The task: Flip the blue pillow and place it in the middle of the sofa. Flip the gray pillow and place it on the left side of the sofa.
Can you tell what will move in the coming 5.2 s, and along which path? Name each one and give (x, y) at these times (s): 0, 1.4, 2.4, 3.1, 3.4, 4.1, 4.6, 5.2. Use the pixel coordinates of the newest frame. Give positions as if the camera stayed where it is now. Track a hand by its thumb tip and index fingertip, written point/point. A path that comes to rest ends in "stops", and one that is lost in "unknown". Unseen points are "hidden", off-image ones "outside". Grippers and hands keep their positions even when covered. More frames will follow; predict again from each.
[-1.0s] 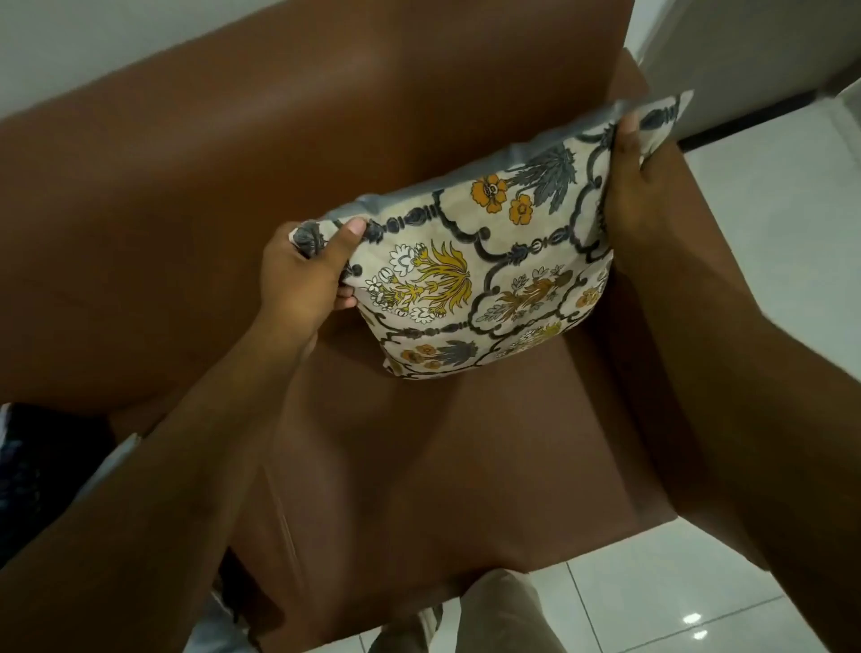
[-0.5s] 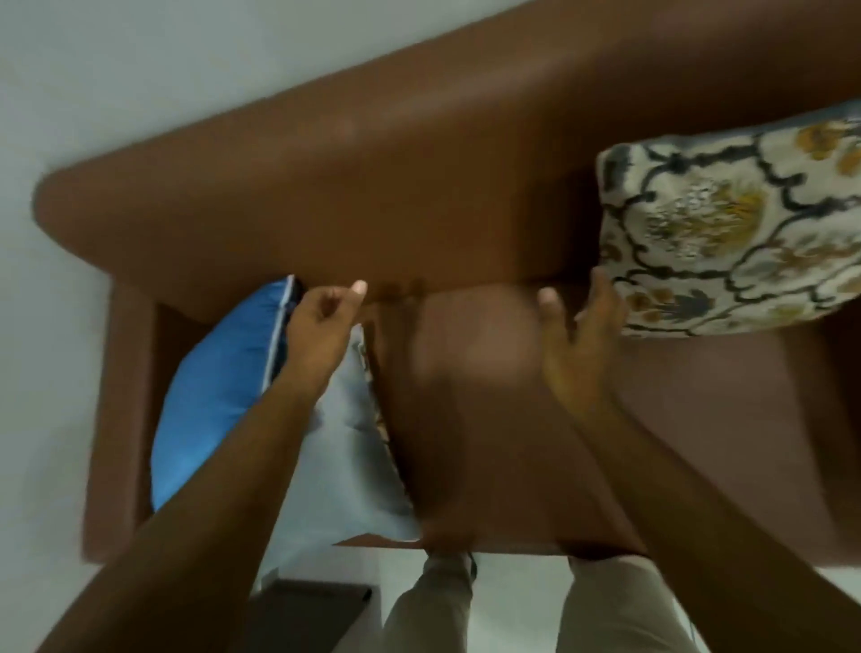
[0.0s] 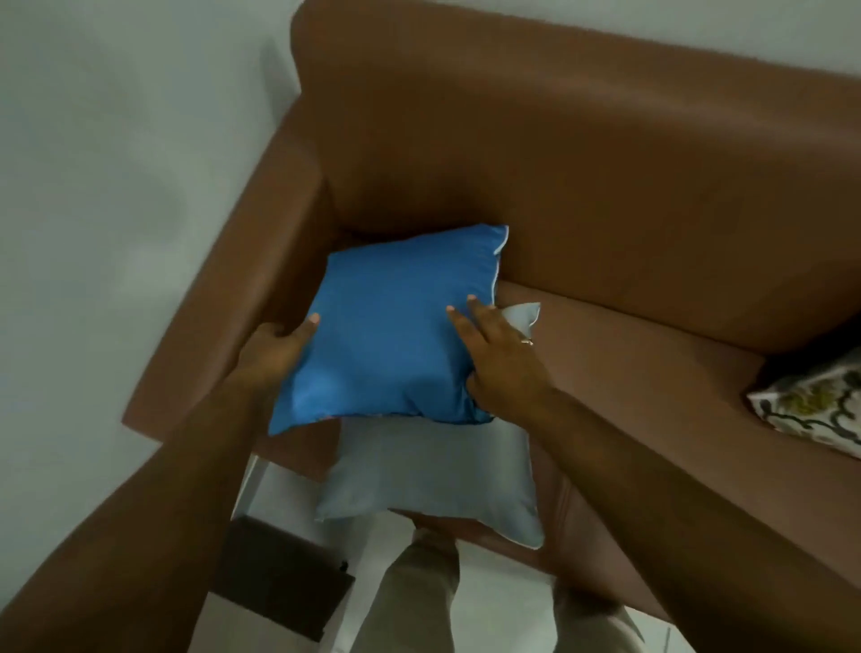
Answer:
blue patterned pillow: (397, 330) (677, 310) (651, 296) stops
cream floral pillow with gray back: (437, 460) (437, 460) (441, 412) (401, 233) (410, 213) (418, 192) (404, 184) (387, 192)
left hand: (317, 308)/(304, 337) (680, 202)/(634, 199) (380, 408)/(357, 414) (296, 157)/(292, 163) (315, 121)/(279, 86) (356, 180)/(328, 146) (346, 177)/(300, 149) (341, 200)/(303, 148)
right hand: (473, 373)/(456, 305) outside (486, 422)/(511, 433) (478, 186)/(494, 199) (499, 146)/(516, 179) (457, 144)/(481, 166) (452, 157)/(474, 186) (424, 163)/(462, 165)

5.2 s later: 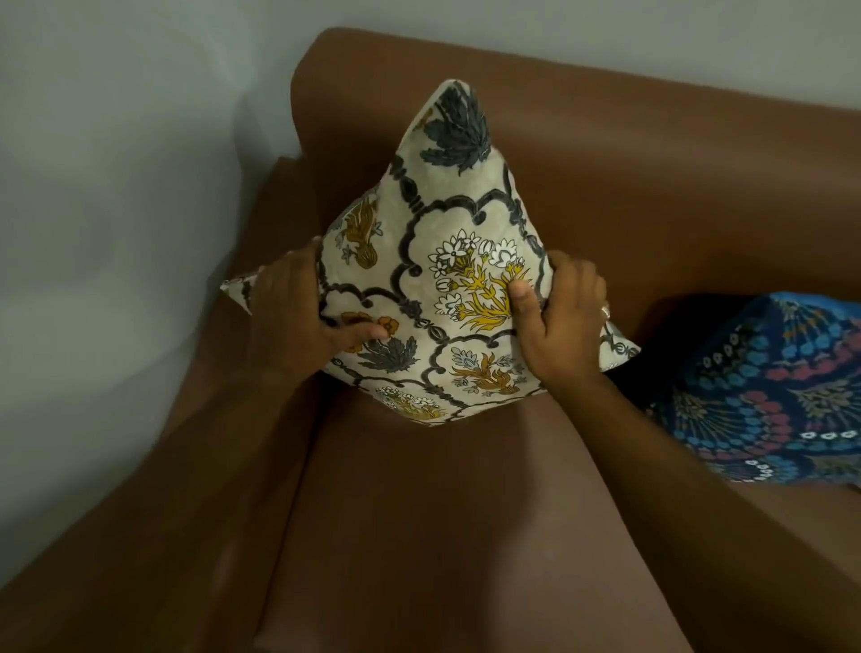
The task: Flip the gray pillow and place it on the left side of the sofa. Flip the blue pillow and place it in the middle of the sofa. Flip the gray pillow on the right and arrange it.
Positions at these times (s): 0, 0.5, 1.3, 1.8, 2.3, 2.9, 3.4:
cream floral pillow with gray back: (842, 448) (842, 448) (842, 448) (842, 448) (842, 448) outside outside
blue patterned pillow: (774, 397) (774, 397) (830, 363) (782, 356) (828, 372) stops
left hand: (389, 322)/(314, 245) (630, 469)/(554, 391) outside/(763, 327) (817, 393)/(690, 320) outside/(774, 366) outside outside
right hand: (523, 273)/(544, 258) (763, 430)/(756, 421) outside outside outside outside outside

